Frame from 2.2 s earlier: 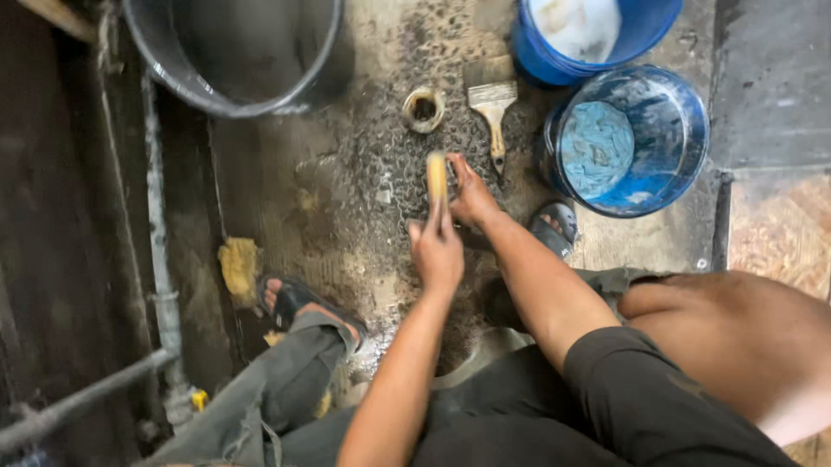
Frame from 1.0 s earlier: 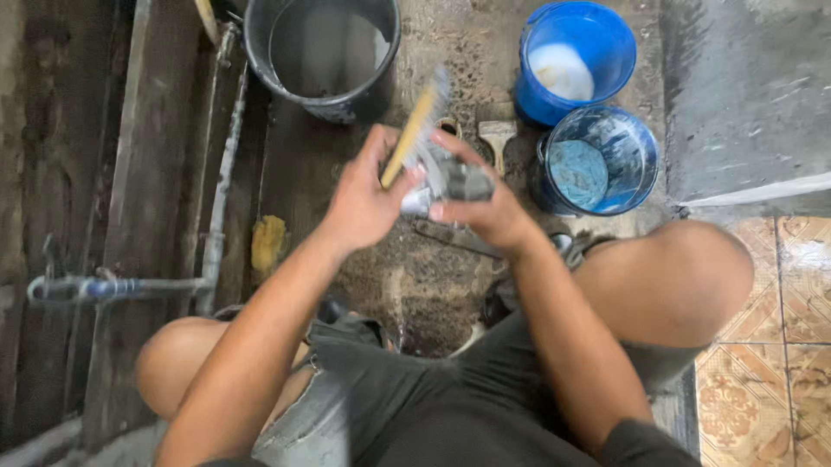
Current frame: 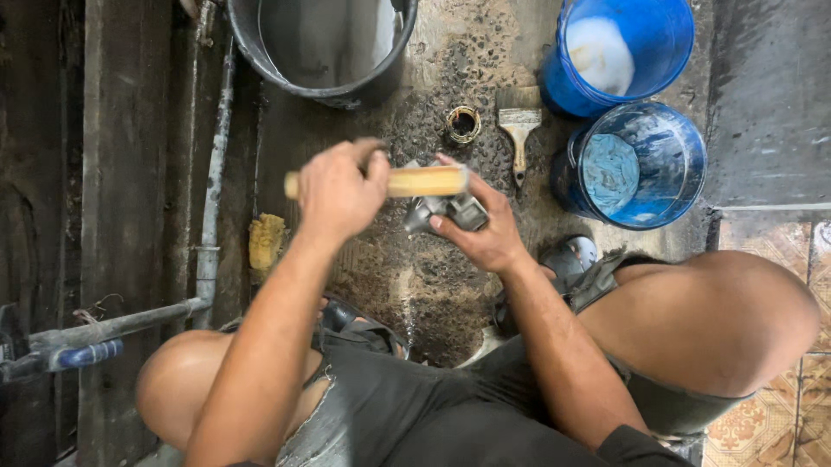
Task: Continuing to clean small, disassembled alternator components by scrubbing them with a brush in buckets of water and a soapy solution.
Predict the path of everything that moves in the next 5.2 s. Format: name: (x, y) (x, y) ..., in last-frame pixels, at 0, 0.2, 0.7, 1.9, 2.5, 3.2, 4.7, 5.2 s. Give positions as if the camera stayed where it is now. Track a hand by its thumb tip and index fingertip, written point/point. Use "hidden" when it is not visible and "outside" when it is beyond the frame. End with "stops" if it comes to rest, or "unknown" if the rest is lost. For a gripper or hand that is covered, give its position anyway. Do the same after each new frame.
wooden-handled scrub brush: (377, 183) (431, 212) (376, 176) (407, 206) (419, 213) (412, 216) (455, 233) (464, 231)
silver cast-metal alternator housing: (445, 205) (452, 216) (447, 223) hidden hidden hidden (458, 193) (463, 187)
left hand: (391, 164)/(385, 164) (447, 186)/(431, 170) (418, 168)/(400, 149) (474, 208)/(460, 167) (478, 218)/(463, 190) (488, 228)/(459, 188) (450, 217)/(441, 188) (460, 226)/(447, 193)
right hand: (429, 225)/(434, 178) (427, 228)/(427, 196) (418, 239)/(428, 203) (417, 248)/(424, 213) (443, 233)/(448, 215) (426, 234)/(435, 200) (495, 175)/(467, 183) (492, 189)/(482, 190)

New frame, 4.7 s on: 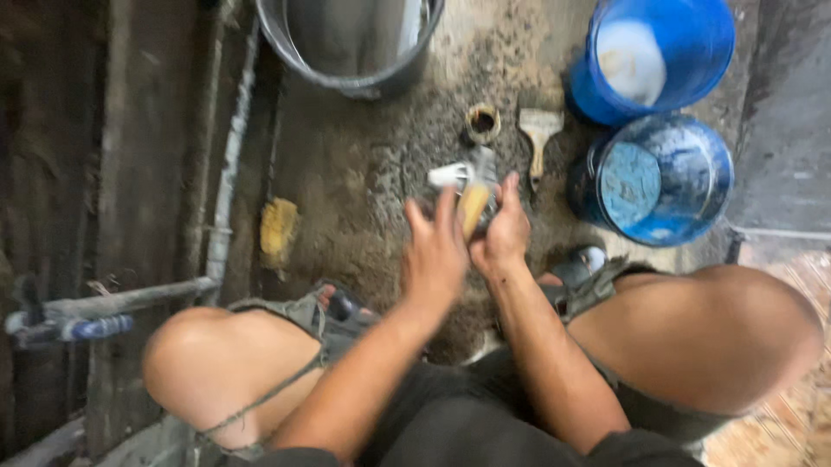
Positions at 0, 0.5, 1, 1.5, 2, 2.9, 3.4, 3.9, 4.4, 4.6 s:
wooden-handled scrub brush: (461, 231) (470, 230) (473, 199) (382, 215) (401, 215) (406, 207) (354, 174) (422, 228) (358, 187) (417, 228)
silver cast-metal alternator housing: (467, 189) (473, 183) (467, 173) (453, 189) (459, 182) (445, 251) (436, 236) (482, 247) (429, 244) (430, 242)
left hand: (457, 214)/(450, 185) (466, 224)/(456, 190) (466, 187)/(443, 167) (400, 137)/(426, 181) (465, 197)/(441, 182) (462, 200)/(468, 162) (435, 177)/(420, 145) (482, 231)/(479, 189) (434, 187)/(429, 144) (485, 237)/(482, 186)
right hand: (507, 174)/(478, 180) (503, 187)/(493, 187) (499, 184)/(479, 195) (435, 224)/(465, 199) (423, 216)/(497, 147) (425, 264)/(423, 213) (422, 263)/(428, 207) (443, 259)/(448, 219) (407, 265)/(417, 211) (432, 254)/(438, 223)

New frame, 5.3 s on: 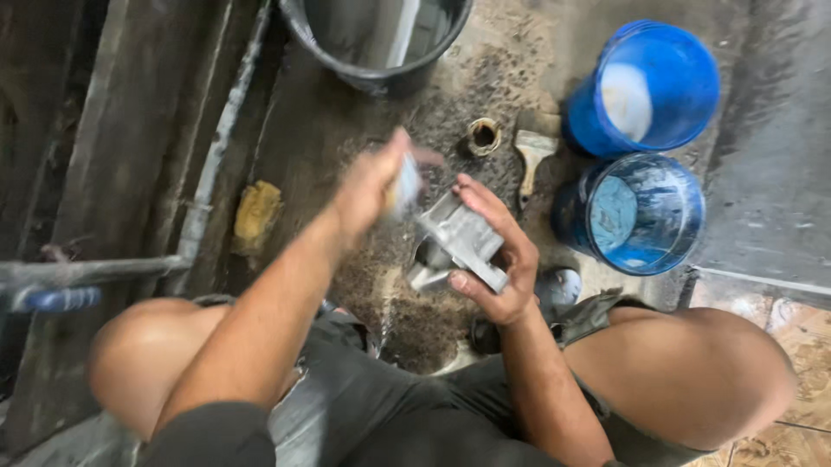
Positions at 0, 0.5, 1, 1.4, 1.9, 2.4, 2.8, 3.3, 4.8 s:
wooden-handled scrub brush: (397, 185) (415, 241) (411, 196) (376, 186) (435, 218) (381, 177) (404, 200) (431, 222) (375, 170)
silver cast-metal alternator housing: (458, 243) (456, 215) (462, 225) (472, 221) (485, 240) (466, 237) (477, 241) (492, 235) (473, 224)
left hand: (437, 151)/(449, 167) (478, 219)/(443, 227) (503, 219)/(470, 172) (480, 183)/(439, 145) (510, 225)/(491, 196) (487, 189)/(452, 146) (507, 199)/(470, 152) (516, 223)/(489, 183) (475, 158)/(433, 123)
right hand: (446, 279)/(461, 193) (499, 186)/(446, 174) (494, 205)/(467, 210) (505, 208)/(501, 197) (500, 211)/(491, 199) (499, 215)/(485, 209) (506, 219)/(482, 210) (514, 212)/(480, 204) (492, 224)/(468, 207)

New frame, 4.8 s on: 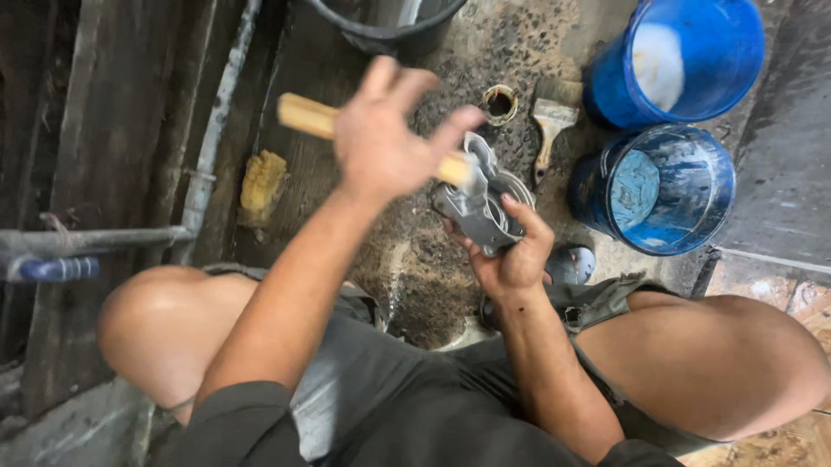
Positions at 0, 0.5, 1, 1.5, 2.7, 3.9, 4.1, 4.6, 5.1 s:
wooden-handled scrub brush: (378, 140) (412, 167) (422, 158) (420, 186) (417, 172) (449, 209) (464, 228) (460, 265) (459, 168)
silver cast-metal alternator housing: (484, 197) (481, 189) (514, 189) (479, 187) (472, 199) (473, 166) (489, 170) (491, 170) (480, 188)
left hand: (486, 124)/(441, 86) (495, 155)/(470, 106) (493, 130)/(470, 109) (478, 144)/(472, 175) (501, 167)/(506, 129) (451, 191)/(450, 169) (468, 196)/(460, 172) (465, 221)/(457, 199) (474, 151)/(485, 132)
right hand: (504, 197)/(478, 179) (510, 201)/(484, 200) (537, 190)/(505, 161) (505, 187)/(468, 170) (438, 222)/(457, 190) (441, 180)/(485, 154) (451, 184)/(498, 157) (457, 190)/(501, 158) (461, 225)/(490, 167)

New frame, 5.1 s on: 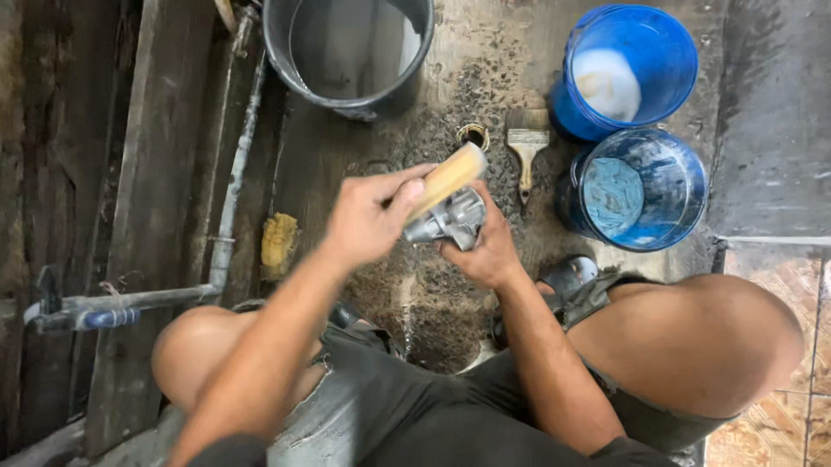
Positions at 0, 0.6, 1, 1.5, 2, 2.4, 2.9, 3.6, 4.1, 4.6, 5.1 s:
wooden-handled scrub brush: (418, 198) (371, 182) (381, 188) (393, 199) (340, 173) (374, 189) (417, 213) (410, 212) (372, 189) (396, 192) (399, 215)
silver cast-metal alternator housing: (449, 214) (429, 238) (428, 239) (434, 254) (438, 242) (450, 226) (449, 221) (453, 238) (442, 235) (435, 220) (438, 234)
left hand: (426, 182)/(436, 167) (425, 181)/(417, 154) (431, 169)/(419, 150) (460, 197)/(431, 179) (398, 143)/(377, 135) (438, 180)/(414, 144) (451, 202)/(433, 158) (455, 202)/(436, 190) (404, 153)/(397, 163) (405, 162)/(417, 196) (427, 174)/(424, 217)
right hand: (439, 249)/(454, 195) (423, 261)/(426, 223) (420, 248)/(430, 202) (426, 254)/(433, 218) (433, 256)/(446, 202) (425, 247)/(456, 188) (440, 247)/(448, 192) (427, 268)/(453, 212) (416, 262)/(451, 210) (402, 254)/(449, 214) (406, 266)/(437, 183)

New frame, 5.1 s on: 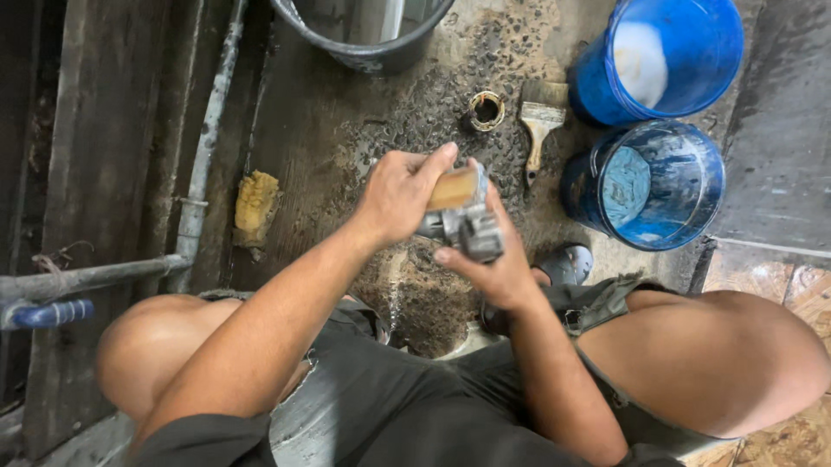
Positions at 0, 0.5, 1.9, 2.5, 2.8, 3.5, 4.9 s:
wooden-handled scrub brush: (422, 197) (411, 203) (439, 191) (442, 203) (399, 161) (410, 168) (406, 182)
silver cast-metal alternator housing: (465, 223) (457, 224) (480, 196) (508, 200) (512, 198) (506, 207) (496, 194)
left hand: (463, 153)/(449, 201) (474, 169)/(445, 156) (471, 150)/(454, 140) (504, 176)/(477, 161) (462, 130)/(440, 116) (486, 151)/(452, 119) (463, 150)/(436, 133)
right hand: (427, 259)/(467, 163) (431, 255)/(465, 179) (525, 209)/(488, 159) (547, 187)/(511, 170) (560, 175)/(504, 170) (547, 185)/(498, 178) (526, 209)/(512, 174)

